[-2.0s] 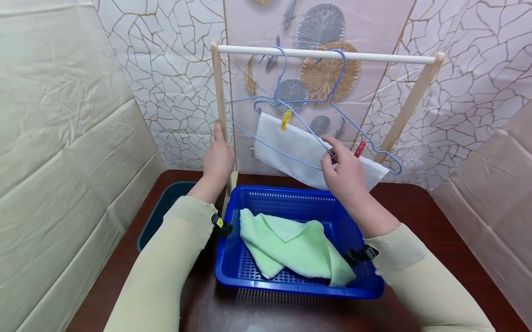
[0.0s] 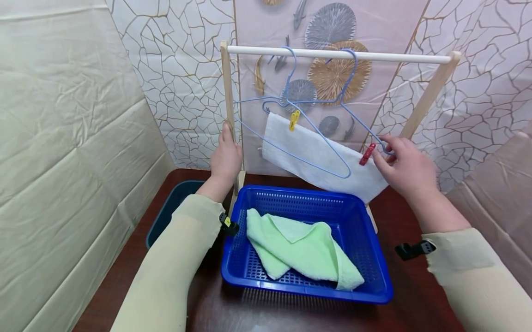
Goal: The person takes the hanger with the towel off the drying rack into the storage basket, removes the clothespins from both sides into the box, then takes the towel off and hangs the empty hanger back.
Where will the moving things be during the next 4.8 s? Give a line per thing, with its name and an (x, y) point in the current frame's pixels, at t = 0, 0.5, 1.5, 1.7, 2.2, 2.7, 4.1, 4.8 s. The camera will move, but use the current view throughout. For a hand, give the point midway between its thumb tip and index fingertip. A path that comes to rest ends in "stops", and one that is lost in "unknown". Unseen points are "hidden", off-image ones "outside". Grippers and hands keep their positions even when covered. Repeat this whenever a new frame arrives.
blue notched hanger: (342, 103) (342, 104) (349, 95) (362, 90) (395, 97) (431, 112) hidden hidden
white towel: (322, 160) (323, 160) (336, 158) (346, 160) (369, 169) (390, 181) hidden hidden
yellow clothespin: (294, 120) (295, 120) (304, 114) (312, 108) (336, 113) (359, 124) hidden hidden
red clothespin: (367, 154) (369, 155) (383, 150) (391, 149) (422, 160) (452, 181) hidden hidden
left hand: (237, 132) (238, 132) (237, 133) (238, 136) (238, 141) (235, 145) (240, 171) (241, 176)
right hand: (380, 145) (385, 145) (398, 138) (408, 136) (446, 153) (481, 182) unknown

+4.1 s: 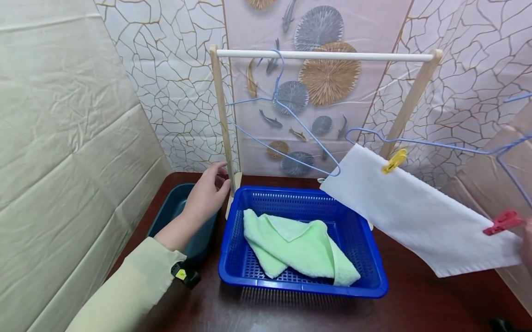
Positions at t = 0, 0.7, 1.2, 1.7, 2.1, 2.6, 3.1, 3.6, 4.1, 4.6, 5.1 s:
blue notched hanger: hidden hidden (423, 155) (374, 155) (338, 155) (318, 149) (311, 152) (307, 153) stops
white towel: hidden hidden (382, 216) (349, 213) (323, 215) (309, 209) (308, 211) stops
yellow clothespin: hidden hidden (337, 175) (302, 182) (277, 185) (262, 180) (258, 181) (255, 183) (256, 183) (254, 185) (249, 185)
red clothespin: hidden hidden (451, 211) (413, 202) (383, 197) (364, 191) (361, 191) (358, 192) stops
left hand: (235, 172) (235, 177) (232, 178) (234, 186) (236, 189) (245, 188) (254, 183) (258, 182) (260, 181) (259, 183) (256, 184)

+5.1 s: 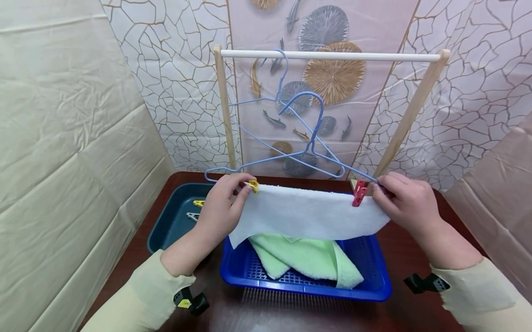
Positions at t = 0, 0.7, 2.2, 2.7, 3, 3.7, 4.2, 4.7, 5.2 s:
blue notched hanger: (309, 152) (308, 151) (319, 144) (322, 148) (322, 148) (319, 151) stops
yellow clothespin: (252, 185) (244, 180) (218, 189) (201, 195) (199, 204) (194, 226) (196, 228) (195, 230) (191, 229)
left hand: (259, 184) (249, 176) (223, 184) (211, 193) (209, 204) (204, 226) (205, 229) (205, 225) (203, 220)

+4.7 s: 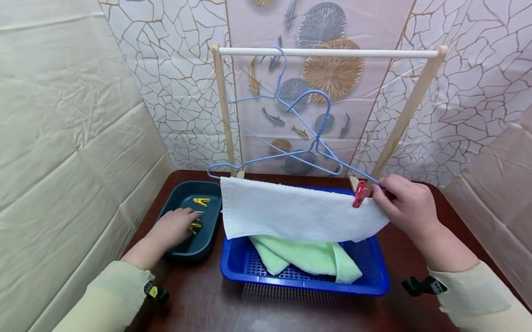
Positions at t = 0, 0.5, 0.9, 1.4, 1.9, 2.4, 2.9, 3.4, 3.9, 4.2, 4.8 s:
blue notched hanger: (314, 151) (313, 150) (313, 147) (312, 145) (310, 145) (308, 147) (305, 148) (301, 148) (299, 149) stops
white towel: (303, 212) (301, 211) (301, 208) (301, 207) (301, 207) (300, 208) (301, 211) (308, 220) (312, 227) (314, 228) (270, 200)
red clothespin: (361, 194) (359, 192) (358, 190) (357, 190) (357, 190) (356, 190) (353, 191) (350, 190) (348, 191) (348, 192) (348, 187)
left hand: (204, 223) (202, 217) (206, 215) (216, 211) (228, 210) (256, 206) (295, 199) (322, 192) (341, 187) (345, 186) (354, 188)
right hand: (380, 190) (380, 189) (378, 187) (378, 186) (378, 186) (377, 185) (374, 186) (371, 187) stops

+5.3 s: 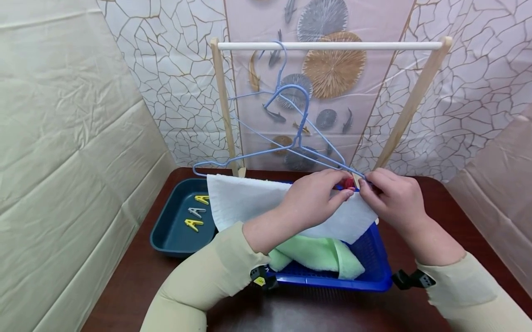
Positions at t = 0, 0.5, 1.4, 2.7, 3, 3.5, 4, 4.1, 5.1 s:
blue notched hanger: (296, 148) (295, 149) (295, 149) (300, 151) (303, 152) (305, 150) (310, 148) stops
white towel: (268, 198) (268, 200) (267, 200) (305, 214) stops
red clothespin: (347, 184) (346, 190) (341, 186) (302, 188) (287, 188) (252, 189) (217, 199) (211, 206) (188, 235)
left hand: (356, 188) (353, 192) (347, 180) (309, 185) (292, 186) (258, 190) (227, 200) (223, 204) (201, 236)
right hand: (368, 183) (367, 184) (364, 186) (371, 190) (373, 189) (376, 186) (378, 187) stops

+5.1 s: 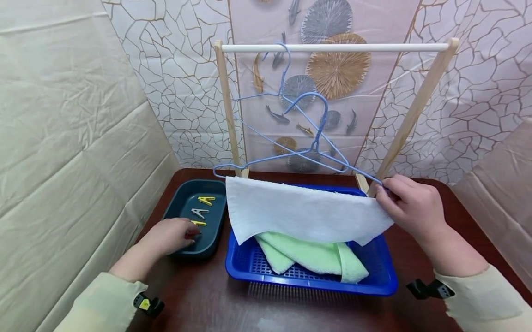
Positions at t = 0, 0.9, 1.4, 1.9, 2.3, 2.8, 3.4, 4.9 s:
blue notched hanger: (314, 150) (314, 151) (314, 150) (316, 147) (318, 146) (320, 144) stops
left hand: (204, 236) (204, 239) (203, 225) (215, 206) (230, 191) (240, 187) (239, 187) (259, 203)
right hand: (386, 192) (386, 192) (388, 191) (391, 189) (393, 188) (393, 186) (389, 180) (390, 179)

